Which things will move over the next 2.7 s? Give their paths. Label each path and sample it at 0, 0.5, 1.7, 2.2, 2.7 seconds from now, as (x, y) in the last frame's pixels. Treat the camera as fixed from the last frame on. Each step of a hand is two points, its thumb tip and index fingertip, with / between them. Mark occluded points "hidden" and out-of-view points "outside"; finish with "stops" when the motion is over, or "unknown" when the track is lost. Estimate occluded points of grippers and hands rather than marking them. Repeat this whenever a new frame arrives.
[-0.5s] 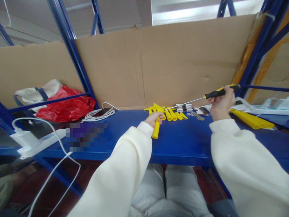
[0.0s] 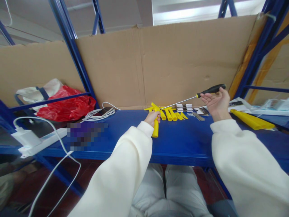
black and yellow screwdriver: (199, 95) (198, 98) (195, 97) stops
right hand: (219, 88)/(212, 90) (216, 90)/(218, 94) (216, 86)/(213, 93) unknown

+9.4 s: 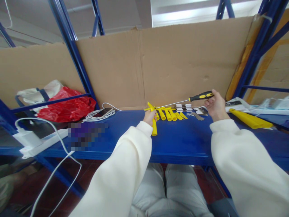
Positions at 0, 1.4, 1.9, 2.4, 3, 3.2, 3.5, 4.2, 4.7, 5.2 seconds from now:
black and yellow screwdriver: (190, 99) (190, 100) (192, 100) (193, 101) (191, 107) (189, 107) (180, 110) (173, 121) stops
yellow plastic scraper: (154, 119) (154, 119) (154, 119) (155, 119) (155, 119) (155, 119) (155, 119) (155, 119) (157, 119) (162, 119)
left hand: (159, 112)/(156, 109) (158, 112)/(155, 110) (159, 112)/(155, 110) (160, 111)/(156, 109) (160, 110)/(156, 109) (159, 111)/(156, 109) (160, 110)/(156, 109) (159, 112)/(156, 109) (161, 115)/(158, 107) (164, 118)/(170, 111)

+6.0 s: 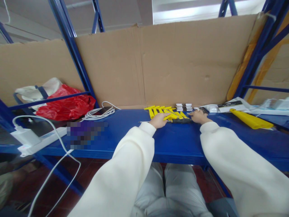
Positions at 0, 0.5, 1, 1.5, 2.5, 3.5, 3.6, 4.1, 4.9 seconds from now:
yellow plastic scraper: (164, 118) (164, 117) (164, 116) (163, 116) (164, 116) (164, 115) (164, 115) (164, 116) (160, 112)
left hand: (165, 120)/(172, 114) (164, 118)/(169, 113) (164, 118)/(169, 113) (163, 117)/(169, 111) (164, 116)/(168, 110) (163, 118)/(170, 109) (162, 118)/(170, 109) (162, 118)/(170, 109) (160, 116)/(163, 103)

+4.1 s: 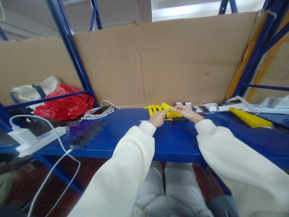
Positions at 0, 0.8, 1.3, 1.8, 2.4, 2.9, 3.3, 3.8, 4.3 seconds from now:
left hand: (162, 117)/(169, 108) (159, 115)/(163, 101) (165, 117)/(163, 104) (165, 115)/(161, 102) (168, 116)/(167, 105) (170, 118)/(169, 106) stops
right hand: (168, 108)/(174, 112) (192, 112)/(192, 115) (193, 113)/(192, 115) (193, 112)/(190, 113) (176, 106)/(176, 107) (171, 107)/(173, 109) stops

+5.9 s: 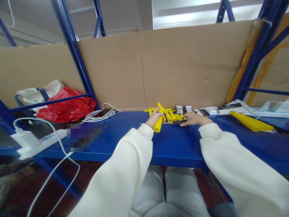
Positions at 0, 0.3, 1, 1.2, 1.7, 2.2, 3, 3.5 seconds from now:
black and yellow screwdriver: (173, 123) (173, 123) (183, 108) (194, 106) (206, 103) stops
right hand: (178, 124)/(182, 120) (181, 126)/(182, 122) (188, 97)/(195, 101) (203, 91)/(209, 97) (222, 94)/(224, 98) (226, 95)/(225, 99) stops

